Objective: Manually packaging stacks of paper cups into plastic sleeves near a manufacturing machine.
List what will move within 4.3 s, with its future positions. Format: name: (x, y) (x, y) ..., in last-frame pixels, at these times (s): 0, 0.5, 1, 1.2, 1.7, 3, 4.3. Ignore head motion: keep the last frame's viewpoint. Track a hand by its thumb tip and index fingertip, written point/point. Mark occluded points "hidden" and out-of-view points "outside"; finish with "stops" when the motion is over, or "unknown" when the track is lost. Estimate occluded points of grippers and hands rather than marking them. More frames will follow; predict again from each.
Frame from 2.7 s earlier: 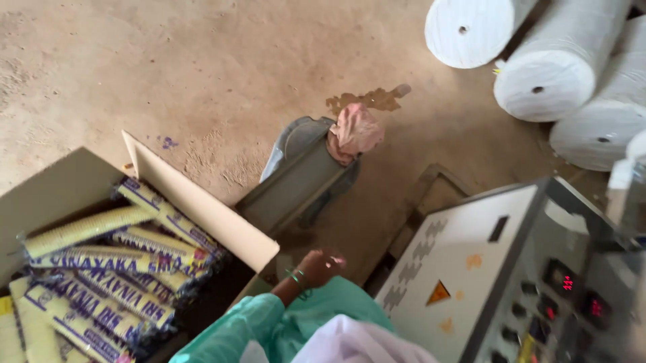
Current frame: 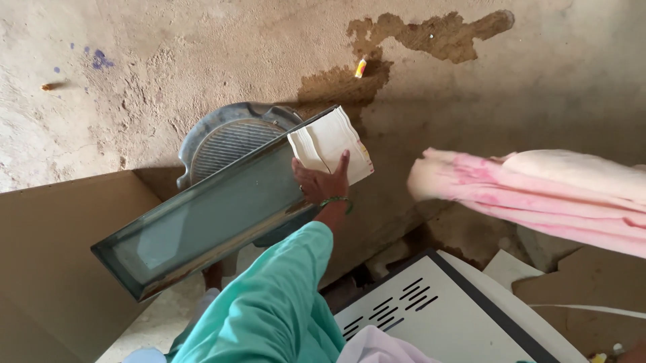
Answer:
pink cloth rag: hidden hidden (487, 190) (369, 168) outside stops
thick stack of white paper cup blanks: (321, 146) (309, 149) (285, 179) (254, 226) outside outside outside
left hand: (349, 153)/(290, 162) (335, 151)/(271, 150) (303, 179)/(245, 179) (267, 229)/(214, 220) outside/(299, 315) outside outside

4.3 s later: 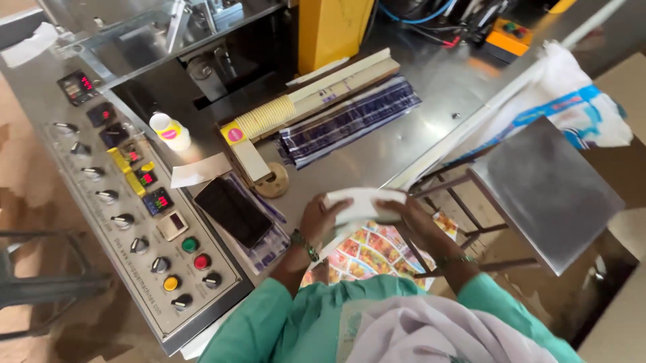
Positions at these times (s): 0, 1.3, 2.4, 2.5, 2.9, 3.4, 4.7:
thick stack of white paper cup blanks: (363, 205) (353, 147) stops
bunch of curved white paper cup blanks: hidden (395, 183) (409, 117) (417, 118) stops
left hand: (350, 201)/(341, 201) (370, 213)/(355, 194) (323, 160)/(315, 145) (321, 162)/(313, 150) (354, 192)/(348, 186) (373, 198)/(361, 185) (365, 203)/(361, 199)
right hand: (382, 201)/(376, 193) (399, 193)/(384, 171) (383, 133)/(377, 113) (364, 151)/(354, 128) (392, 182)/(381, 158) (401, 186)/(392, 176) (395, 189)/(384, 179)

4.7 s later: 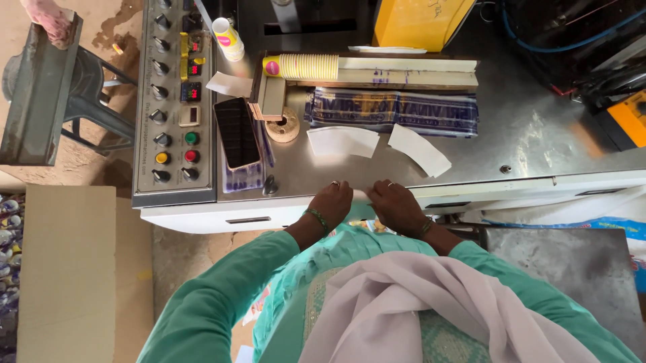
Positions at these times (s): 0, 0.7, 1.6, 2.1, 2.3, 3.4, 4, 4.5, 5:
thin bunch of white paper cup blanks: hidden hidden hidden hidden (357, 181) (362, 162) (364, 190) hidden hidden
left hand: (342, 203)/(342, 197) (321, 149)/(323, 130) (347, 183)/(350, 164) (325, 155)/(324, 137) (343, 189)/(340, 172) (332, 164)/(333, 145) (344, 197)/(346, 190) (319, 147)/(317, 130) (342, 202)/(343, 190)
right hand: (373, 208)/(368, 191) (361, 164)/(368, 127) (391, 199)/(390, 179) (387, 170)/(399, 140) (372, 196)/(370, 164) (381, 180)/(390, 145) (380, 202)/(376, 186) (409, 164)/(425, 136) (375, 210)/(370, 180)

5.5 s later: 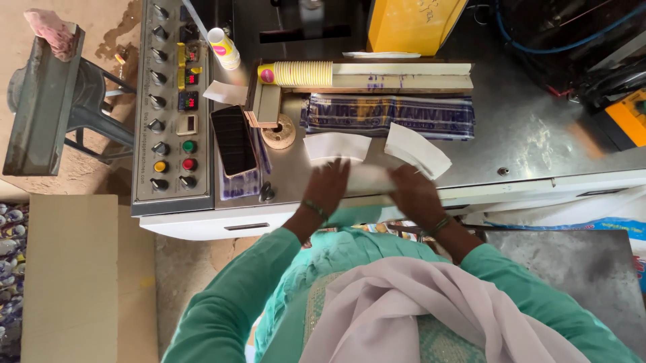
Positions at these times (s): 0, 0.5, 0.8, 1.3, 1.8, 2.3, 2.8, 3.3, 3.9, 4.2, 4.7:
bunch of curved white paper cup blanks: (417, 150) (412, 146) (418, 145) (418, 145) (418, 145) (418, 145) (420, 148) (416, 153) (411, 164) (401, 157) (490, 130)
thin bunch of white paper cup blanks: hidden (349, 154) (360, 196) (373, 171) hidden hidden hidden hidden hidden hidden hidden
thin bunch of white paper cup blanks: hidden hidden hidden hidden (349, 154) (364, 197) hidden hidden hidden hidden hidden
left hand: (339, 178)/(344, 160) (321, 155)/(319, 135) (343, 200)/(342, 185) (340, 171)/(344, 150) (323, 159)/(320, 145) (346, 207)/(348, 196) (407, 132)/(419, 113) (410, 166)/(416, 133) (391, 174)/(402, 150) (408, 180)/(406, 145) (476, 149)/(455, 112)
right hand: (388, 196)/(389, 174) (404, 165)/(419, 139) (375, 213)/(370, 182) (396, 187)/(397, 166) (398, 166)/(409, 139) (380, 210)/(374, 190) (412, 163)/(427, 140) (409, 176)/(431, 148) (413, 186)/(419, 148) (396, 176)/(394, 144) (486, 148)/(530, 127)

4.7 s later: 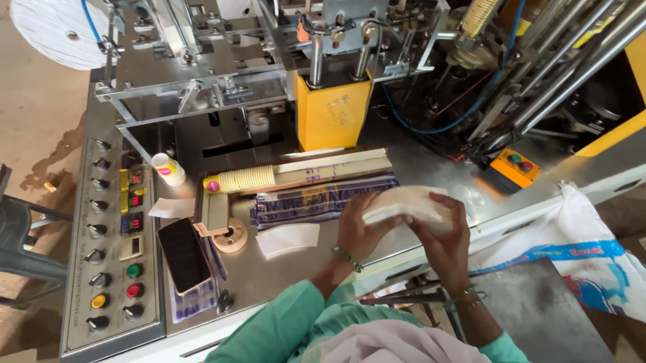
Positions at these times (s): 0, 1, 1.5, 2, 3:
bunch of curved white paper cup blanks: (406, 205) (387, 239) (415, 219) (377, 234) (373, 234)
left hand: (402, 221)/(379, 195) (381, 246)/(386, 210) (414, 239)/(398, 199) (369, 239)/(374, 206) (356, 247)/(355, 225)
right hand: (408, 219)/(432, 198) (401, 275)/(429, 208) (409, 248)/(429, 229) (369, 254)/(381, 223) (388, 246)/(380, 218)

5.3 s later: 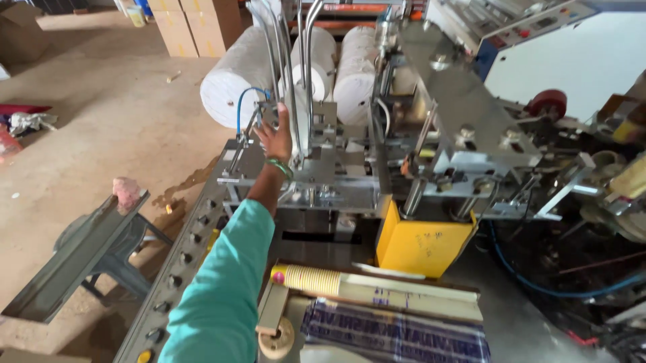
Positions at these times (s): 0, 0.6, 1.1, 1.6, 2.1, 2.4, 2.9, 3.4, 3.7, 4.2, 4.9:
left hand: (287, 112)/(270, 112) outside/(318, 337) outside outside outside/(318, 352) outside outside outside/(329, 342) outside/(321, 360) outside outside
right hand: (426, 358)/(431, 344) outside outside outside outside outside outside outside outside outside outside

